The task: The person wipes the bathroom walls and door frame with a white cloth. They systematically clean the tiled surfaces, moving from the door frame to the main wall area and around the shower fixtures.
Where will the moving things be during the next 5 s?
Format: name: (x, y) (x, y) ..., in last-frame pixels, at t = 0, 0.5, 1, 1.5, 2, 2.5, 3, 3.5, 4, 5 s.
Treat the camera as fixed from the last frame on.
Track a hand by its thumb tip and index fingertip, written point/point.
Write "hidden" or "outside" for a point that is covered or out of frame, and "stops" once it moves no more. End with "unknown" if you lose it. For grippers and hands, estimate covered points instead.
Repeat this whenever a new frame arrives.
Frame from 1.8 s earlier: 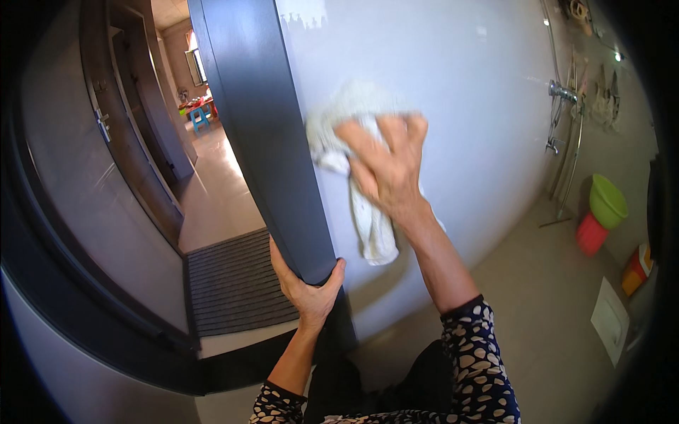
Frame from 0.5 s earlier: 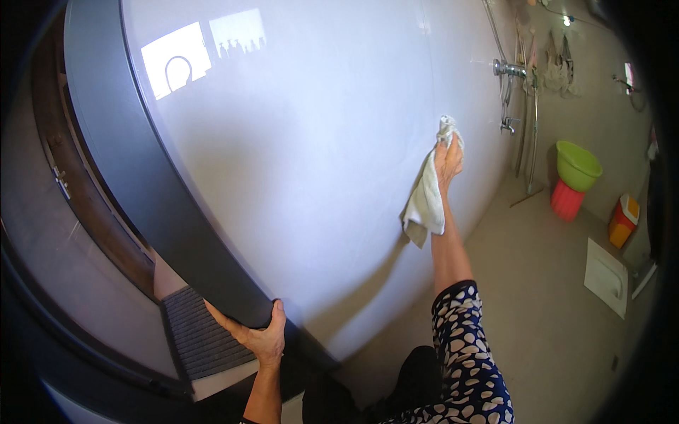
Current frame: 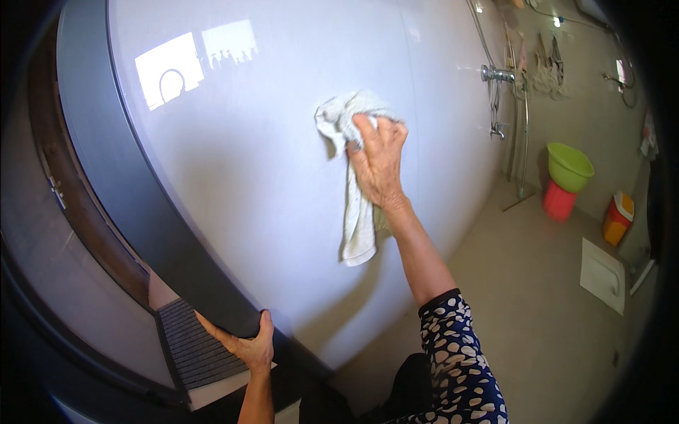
white cloth: (353, 148) (419, 138) (325, 103) (277, 200) (309, 260) (368, 281) (323, 263) (321, 211) (406, 124) (399, 81)
left hand: (262, 317)/(196, 309) (264, 318)/(197, 312) (272, 309)/(206, 300) (288, 297)/(221, 289) (278, 305)/(227, 291) (270, 304)/(219, 293) (283, 307)/(216, 292) (287, 307)/(217, 291) (271, 316)/(204, 312) (249, 324)/(204, 337)
right hand: (351, 144)/(353, 117) (423, 100)/(434, 87) (322, 81)/(321, 48) (293, 196)/(267, 180) (296, 280)/(306, 251) (374, 243)/(402, 238) (318, 267)/(331, 247) (318, 221)/(318, 195) (408, 108)/(418, 86) (398, 51)/(403, 28)

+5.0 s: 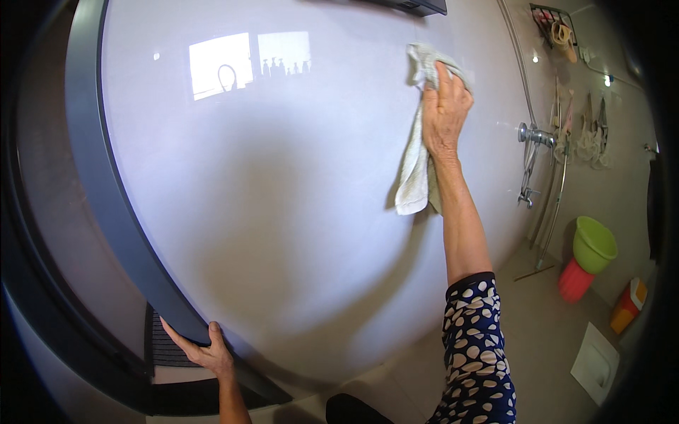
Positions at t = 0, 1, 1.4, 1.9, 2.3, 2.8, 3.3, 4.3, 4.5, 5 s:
white cloth: (422, 122) (443, 152) (438, 183) (413, 196) (446, 240) (378, 244) (435, 258) (399, 256) (430, 272) (425, 267)
left hand: (210, 324)/(164, 318) (200, 314)/(157, 308) (205, 310)/(162, 302) (198, 312)/(159, 304) (193, 314)/(155, 307) (204, 308)/(160, 300) (189, 316)/(150, 309) (247, 315)/(186, 298) (252, 353)/(197, 337) (290, 361)/(244, 354)
right hand: (427, 90)/(435, 65) (449, 138)/(460, 118) (439, 170)/(457, 153) (408, 197)/(415, 174) (461, 210)/(477, 206) (365, 253)/(372, 236) (436, 246)/(454, 235) (390, 264)/(398, 249) (435, 258)/(453, 248) (425, 261)/(442, 250)

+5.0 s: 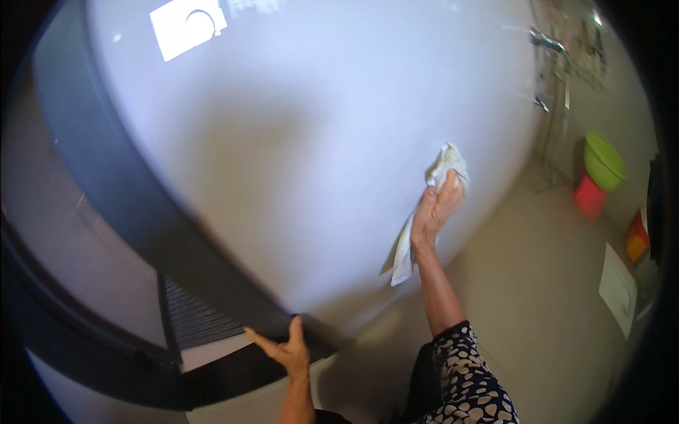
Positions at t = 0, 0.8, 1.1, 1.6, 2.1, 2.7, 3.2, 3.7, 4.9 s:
white cloth: (430, 196) (377, 253) (442, 197) (427, 223) (391, 206) (459, 221) (418, 213) (392, 209) (414, 226)
left hand: (293, 321)/(246, 322) (334, 316)/(290, 290) (337, 319)/(288, 293) (334, 321)/(274, 299) (312, 329)/(257, 304) (296, 333)/(243, 314) (296, 333)/(244, 305) (296, 332)/(243, 305) (307, 328)/(255, 298)
right hand: (429, 189)/(450, 173) (365, 268)/(361, 251) (438, 199)/(458, 178) (430, 202)/(456, 194) (387, 216)/(387, 200) (468, 203)/(484, 196) (408, 206)/(432, 189) (382, 217)/(389, 200) (418, 207)/(444, 198)

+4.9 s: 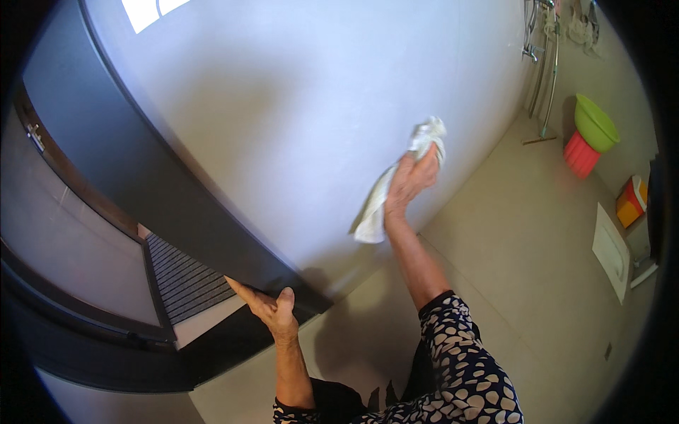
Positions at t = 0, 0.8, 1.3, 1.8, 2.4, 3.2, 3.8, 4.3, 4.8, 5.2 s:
white cloth: (400, 175) (424, 138) (324, 136) (414, 160) (396, 223) (406, 222) (384, 253) (342, 216) (377, 218) (324, 208)
left hand: (287, 294)/(227, 264) (291, 297)/(232, 269) (312, 288)/(251, 253) (321, 276)/(262, 242) (324, 270)/(267, 233) (315, 282)/(263, 238) (314, 279)/(264, 236) (308, 284)/(256, 244) (308, 283)/(257, 242) (301, 285)/(255, 245)
right hand: (403, 153)/(432, 144) (436, 106)/(459, 91) (337, 161)/(347, 107) (427, 118)/(457, 102) (401, 188)/(413, 181) (411, 196)/(433, 190) (370, 227)/(383, 213) (334, 228)/(341, 211) (378, 197)/(399, 173) (330, 221)/(319, 199)

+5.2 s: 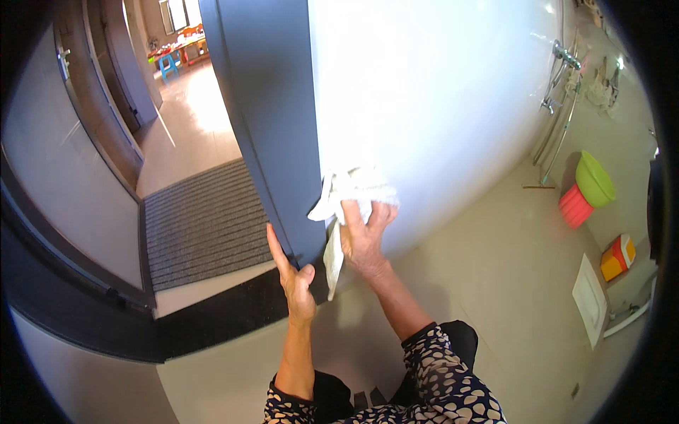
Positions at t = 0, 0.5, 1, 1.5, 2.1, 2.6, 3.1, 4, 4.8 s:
white cloth: (348, 204) (355, 155) (414, 59) (460, 16) outside (469, 0) outside (436, 53) (483, 104)
left hand: (312, 272)/(272, 225) (310, 277)/(271, 230) (302, 266)/(262, 235) (314, 227)/(239, 216) (236, 232)/(185, 235) (223, 238)/(183, 242) (212, 246)/(179, 250) (208, 243)/(176, 244) (205, 243)/(168, 250)
right hand: (349, 216)/(347, 194) (367, 163)/(357, 134) (428, 58)/(418, 27) (458, 0)/outside outside outside outside (423, 63)/(433, 38) (481, 74)/(506, 68)

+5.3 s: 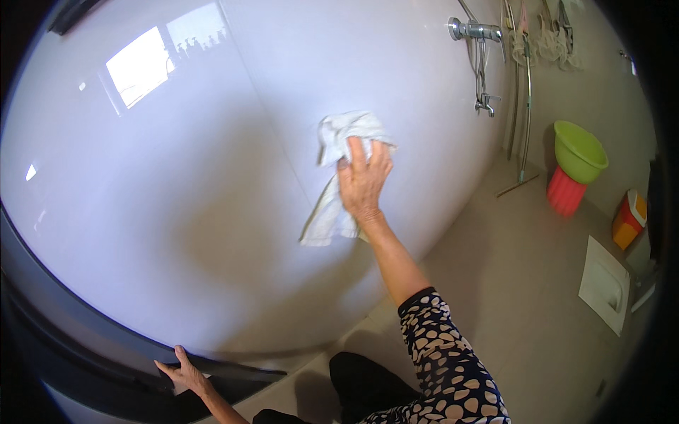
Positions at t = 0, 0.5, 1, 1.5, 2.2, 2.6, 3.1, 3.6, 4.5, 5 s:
white cloth: (343, 164) (410, 178) (315, 210) (376, 195) (374, 225) (360, 222) (407, 254) (397, 234) (408, 140) (213, 125)
left hand: (175, 347)/(156, 354) (167, 352)/(148, 362) (173, 344)/(155, 350) (158, 360)/(143, 367) (169, 344)/(150, 353) (161, 354)/(144, 362) (128, 367)/(112, 371) (131, 352)/(115, 360) (196, 372)/(180, 379) (209, 359)/(188, 365)
right hand: (339, 163)/(351, 138) (415, 147)/(434, 138) (299, 225)/(306, 201) (371, 192)/(385, 172) (369, 201)/(395, 192) (351, 228)/(363, 210) (418, 227)/(426, 227) (399, 212)/(411, 211) (405, 101)/(426, 86) (204, 141)/(190, 108)

